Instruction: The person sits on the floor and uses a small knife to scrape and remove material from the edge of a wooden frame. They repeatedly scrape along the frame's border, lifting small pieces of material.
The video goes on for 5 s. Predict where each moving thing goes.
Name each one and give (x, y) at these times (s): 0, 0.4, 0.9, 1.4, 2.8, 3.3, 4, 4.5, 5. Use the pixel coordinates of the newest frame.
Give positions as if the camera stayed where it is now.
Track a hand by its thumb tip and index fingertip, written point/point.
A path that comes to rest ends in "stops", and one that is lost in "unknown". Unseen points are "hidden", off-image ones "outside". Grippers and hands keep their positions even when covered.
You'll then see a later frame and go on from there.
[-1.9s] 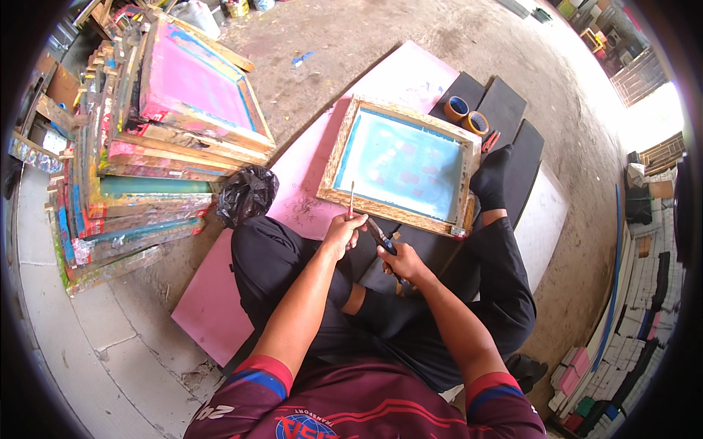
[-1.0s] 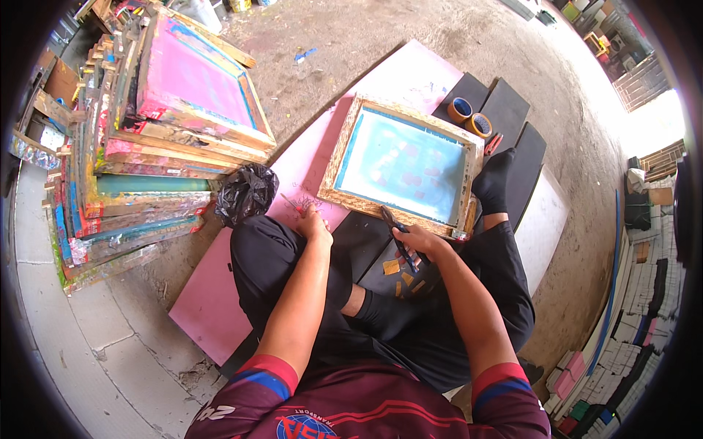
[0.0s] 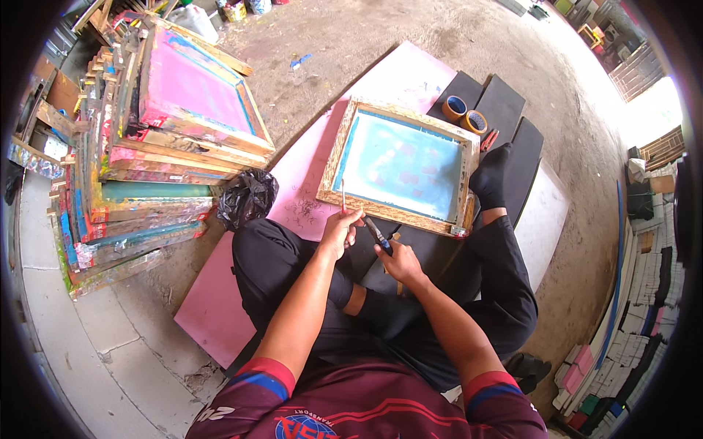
dark pliers with blue-black handles: (381, 239) (359, 225) (350, 229) (398, 231) (352, 228) (341, 224) (349, 226) (396, 230) (402, 227)
thin red-handled screwdriver: (344, 207) (322, 200) (292, 216) (294, 215) (316, 201) (296, 211) (304, 205) (309, 206) (310, 205)
left hand: (358, 209)/(360, 216) (332, 200)/(340, 206) (301, 199)/(308, 207) (301, 197)/(310, 212) (328, 198)/(335, 207) (303, 203)/(312, 203) (318, 203)/(322, 206) stops
right hand: (377, 247)/(388, 253) (353, 231)/(369, 250) (343, 234)/(354, 246) (396, 231)/(399, 243) (349, 237)/(360, 247) (338, 230)/(345, 238) (342, 232)/(349, 240) (396, 235)/(397, 242) (401, 228)/(399, 240)

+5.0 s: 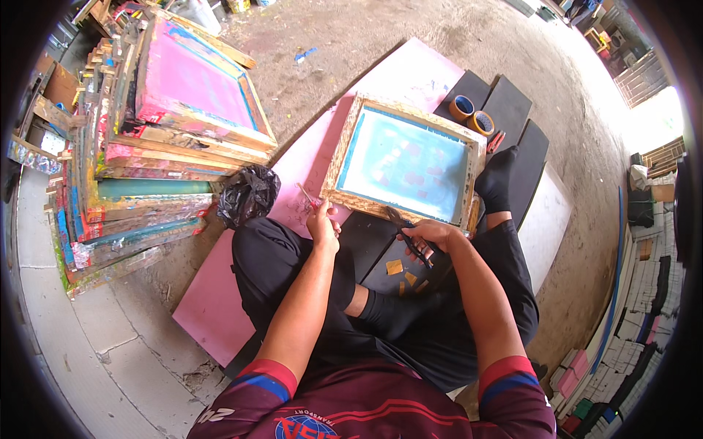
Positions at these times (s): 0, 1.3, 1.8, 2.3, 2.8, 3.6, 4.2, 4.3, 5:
dark pliers with blue-black handles: (405, 228) (383, 242) (396, 235) (399, 233) (399, 230) (387, 238) (398, 236) stops
thin red-handled screwdriver: (313, 203) (345, 209) (296, 212) (303, 208) (329, 206) (349, 209) (305, 215) (305, 215) (312, 206)
left hand: (326, 200)/(329, 204) (357, 212)/(354, 217) (310, 201)/(312, 206) (317, 202)/(320, 208) (345, 205)/(346, 215) (363, 216)/(363, 219) (317, 206)/(321, 213) (317, 206)/(321, 213) (326, 203)/(330, 211)
right hand: (405, 229)/(403, 241) (378, 249)/(386, 258) (394, 238)/(399, 251) (396, 238)/(408, 237) (400, 236)/(411, 231) (386, 246)/(394, 239) (396, 237)/(399, 247) (396, 235)/(399, 247) (391, 239)/(404, 241)

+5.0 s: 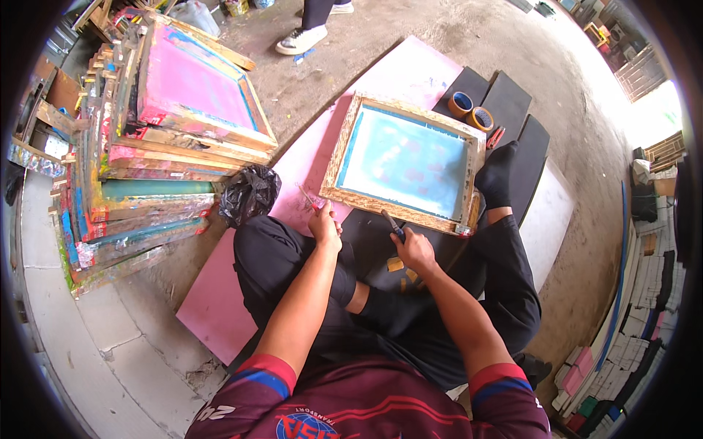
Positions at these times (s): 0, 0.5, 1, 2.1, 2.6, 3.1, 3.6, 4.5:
dark pliers with blue-black handles: (398, 232) (384, 237) (396, 233) (401, 231) (378, 235) (394, 230) (397, 227) (378, 239)
thin red-handled screwdriver: (314, 204) (350, 205) (313, 207) (335, 204) (343, 205) (304, 209) (311, 207) (322, 195)
left hand: (328, 201)/(332, 208) (363, 210)/(359, 219) (325, 196)/(328, 208) (347, 201)/(350, 210) (357, 206)/(354, 215) (316, 193)/(320, 208) (323, 196)/(325, 209) (339, 197)/(334, 206)
right hand: (393, 236)/(406, 239) (380, 246)/(390, 244) (392, 235)/(398, 250) (396, 237)/(408, 235) (375, 244)/(385, 243) (392, 229)/(394, 242) (389, 231)/(399, 244) (372, 248)/(381, 252)

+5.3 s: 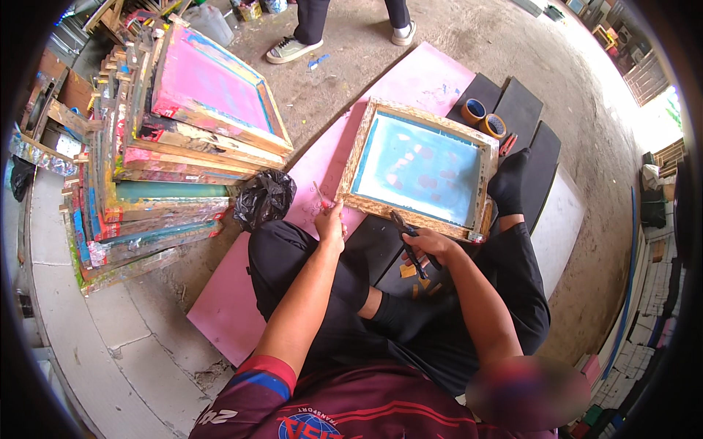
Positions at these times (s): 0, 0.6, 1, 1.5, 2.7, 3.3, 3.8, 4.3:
dark pliers with blue-black handles: (405, 233) (405, 232) (392, 243) (409, 234) (404, 240) (394, 240) (401, 237) (404, 234)
thin red-handled screwdriver: (325, 203) (336, 203) (360, 211) (314, 207) (348, 206) (328, 206) (325, 204) (320, 210)
left hand: (341, 200)/(338, 209) (353, 203)/(351, 213) (376, 219)/(373, 224) (332, 201)/(331, 210) (363, 209)/(360, 217) (345, 207)/(343, 211) (340, 206)/(338, 211) (335, 205)/(335, 214)
right hand: (405, 235)/(407, 245) (398, 237)/(411, 246) (387, 252)/(398, 262) (408, 231)/(408, 242) (397, 243)/(410, 246) (391, 242)/(390, 250) (398, 234)/(398, 247) (401, 239)/(414, 240)

